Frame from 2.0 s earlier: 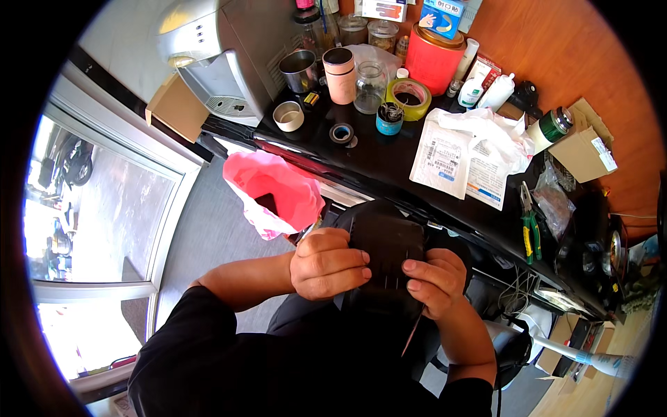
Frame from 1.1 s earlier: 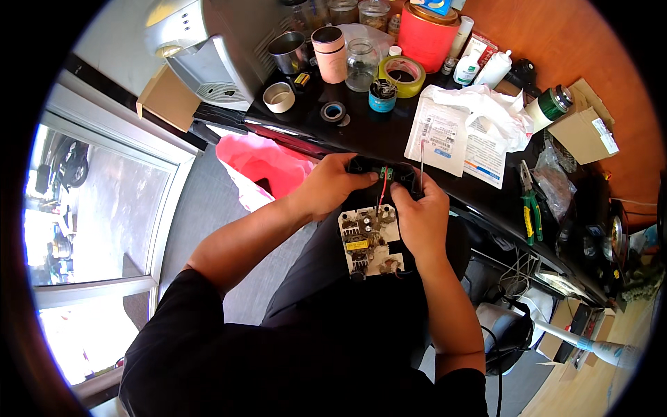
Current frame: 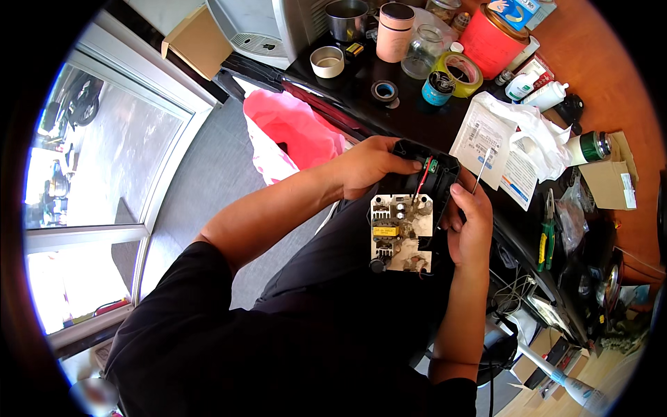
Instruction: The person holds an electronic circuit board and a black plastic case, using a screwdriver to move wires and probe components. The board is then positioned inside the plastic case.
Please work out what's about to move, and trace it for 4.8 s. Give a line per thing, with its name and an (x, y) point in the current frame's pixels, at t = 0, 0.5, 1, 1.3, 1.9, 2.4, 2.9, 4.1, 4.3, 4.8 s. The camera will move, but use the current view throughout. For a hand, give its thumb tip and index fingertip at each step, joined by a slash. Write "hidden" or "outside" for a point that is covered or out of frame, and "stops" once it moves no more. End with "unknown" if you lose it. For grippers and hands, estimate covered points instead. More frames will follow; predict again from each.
black plastic case: (427, 182) (425, 180) (424, 180) (424, 179) (423, 176) (428, 174) (415, 167) (413, 179) stops
screwdriver: (475, 188) (475, 188) (474, 184) (474, 183) (457, 189) (445, 184) (478, 203) (494, 226) stops
left hand: (420, 166)/(429, 160) (420, 161)/(429, 155) (420, 162)/(428, 155) (420, 161)/(428, 154) (413, 169)/(425, 143) (420, 177)/(433, 144) (415, 167)/(422, 142) (375, 128)/(414, 137) stops
right hand: (455, 187)/(448, 163) (451, 179)/(448, 161) (451, 178)/(444, 160) (453, 176)/(444, 160) (431, 179)/(449, 184) (438, 184)/(443, 181) (454, 196)/(443, 190) (472, 219)/(461, 206) (470, 219)/(458, 207) (467, 218)/(453, 208)

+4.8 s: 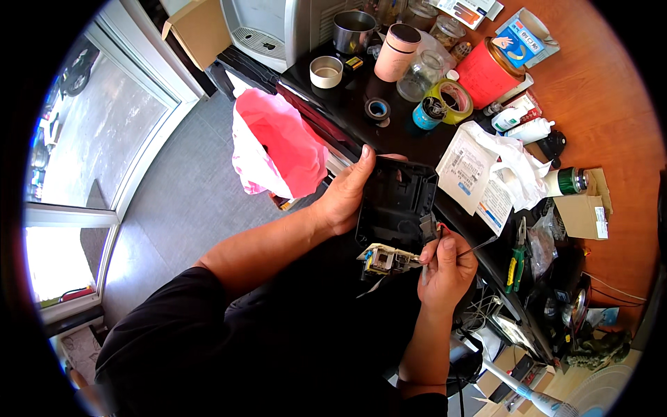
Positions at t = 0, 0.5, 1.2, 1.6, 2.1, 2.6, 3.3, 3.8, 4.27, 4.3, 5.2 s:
black plastic case: (398, 203) (396, 201) (397, 202) (396, 200) (395, 203) (395, 203) (398, 203) (401, 203) (414, 198) stops
screwdriver: (471, 249) (471, 243) (464, 240) (467, 237) (453, 261) (457, 253) (470, 239) (469, 239) (439, 211) (439, 211) (428, 212)
left hand: (367, 142)/(404, 161) (371, 143)/(403, 166) (380, 141)/(399, 168) (379, 139)/(403, 163) (372, 146)/(399, 164) (373, 145)/(398, 164) (377, 148)/(401, 164) (383, 153)/(403, 163) (401, 209)/(422, 159) (402, 209)/(423, 159) (420, 196)/(429, 164)
right hand: (447, 241)/(434, 230) (446, 235)/(433, 226) (450, 230)/(436, 226) (451, 230)/(438, 228) (431, 238)/(426, 229) (434, 234)/(426, 227) (455, 233)/(440, 227) (447, 226)/(437, 227) (429, 204)/(431, 206) stops

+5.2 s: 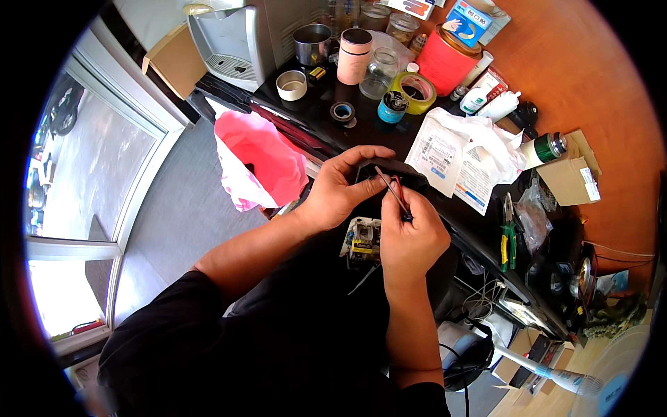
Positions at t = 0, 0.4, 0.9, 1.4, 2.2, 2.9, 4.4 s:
screwdriver: (396, 196) (399, 198) (394, 203) (389, 196) (421, 181) (418, 181) (415, 187)
left hand: (386, 182)/(392, 152) (383, 185)/(389, 156) (380, 175)/(383, 154) (379, 177)/(383, 156) (374, 176)/(378, 158) (376, 176)/(377, 159) (376, 179)/(383, 161)
right hand: (393, 186)/(400, 192) (391, 189)/(401, 196) (392, 194)/(400, 193) (390, 191)/(397, 191) (393, 186)/(405, 166) (391, 181)/(398, 169) (392, 183)/(402, 174)

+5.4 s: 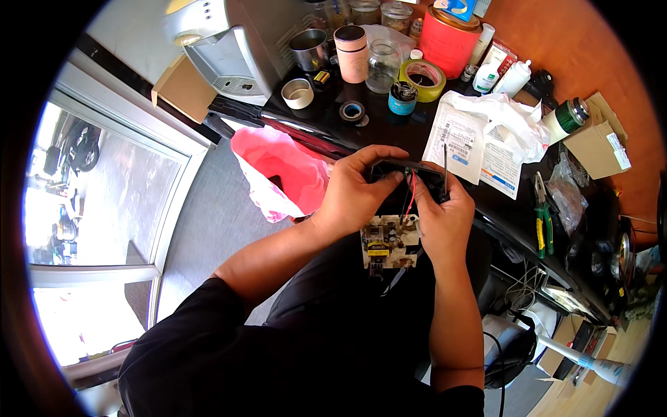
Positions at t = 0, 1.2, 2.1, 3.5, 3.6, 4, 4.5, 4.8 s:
black plastic case: (401, 190) (406, 190) (418, 189) (416, 196) stops
screwdriver: (445, 175) (447, 175) (449, 209) (438, 208) (438, 208) (441, 203) (433, 206) (432, 201)
left hand: (399, 178)/(404, 155) (399, 176)/(405, 167) (400, 175)/(403, 170) stops
right hand: (413, 176)/(421, 167) (413, 178)/(420, 174) (452, 211)/(451, 200) (434, 222)/(455, 217) (436, 222)/(456, 217) (440, 214)/(460, 207) (441, 218)/(443, 209) (445, 215)/(441, 202)

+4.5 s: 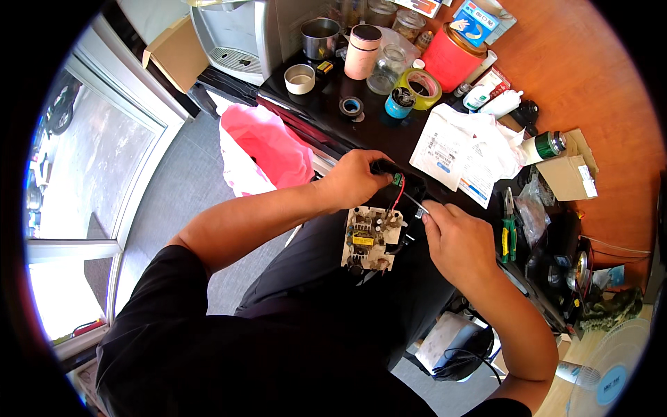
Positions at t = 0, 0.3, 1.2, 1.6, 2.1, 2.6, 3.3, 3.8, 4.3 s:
black plastic case: (398, 193) (399, 195) (384, 188) (390, 199) (395, 209) (393, 211) (390, 209) (389, 209) (393, 206)
circuit board with wires: (371, 239) (373, 241) (365, 234) (371, 246) (370, 254) (369, 254) (370, 253) (368, 255) (371, 250)
screwdriver: (421, 206) (422, 202) (415, 172) (427, 193) (433, 206) stops
left hand: (388, 181)/(390, 173) (388, 182)/(391, 173) (383, 174)/(388, 167) (386, 185)/(393, 175) (388, 195)/(393, 183) (387, 200)/(393, 187) (386, 196)/(394, 187) (384, 197)/(394, 187) (390, 195)/(400, 185)
right hand: (428, 218)/(429, 210) (432, 216)/(429, 204) (398, 185)/(408, 167) (405, 194)/(405, 182) (400, 200)/(406, 188) (402, 201)/(407, 193) (402, 197)/(402, 192) (400, 200)/(403, 192) (406, 199)/(412, 189)

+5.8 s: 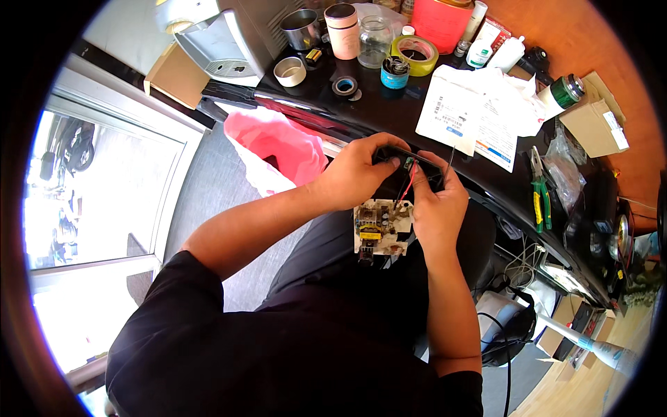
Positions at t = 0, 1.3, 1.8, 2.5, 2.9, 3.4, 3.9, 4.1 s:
screwdriver: (447, 169) (436, 172) (439, 169) (444, 172) (462, 171) (435, 201) (427, 187) (426, 185)
right hand: (414, 165)/(421, 155) (413, 170)/(415, 166) (414, 169)/(411, 169) (415, 168)/(415, 165) (446, 180)/(446, 172) (437, 203)/(439, 200) (433, 192)/(446, 206) (428, 189)/(449, 208)

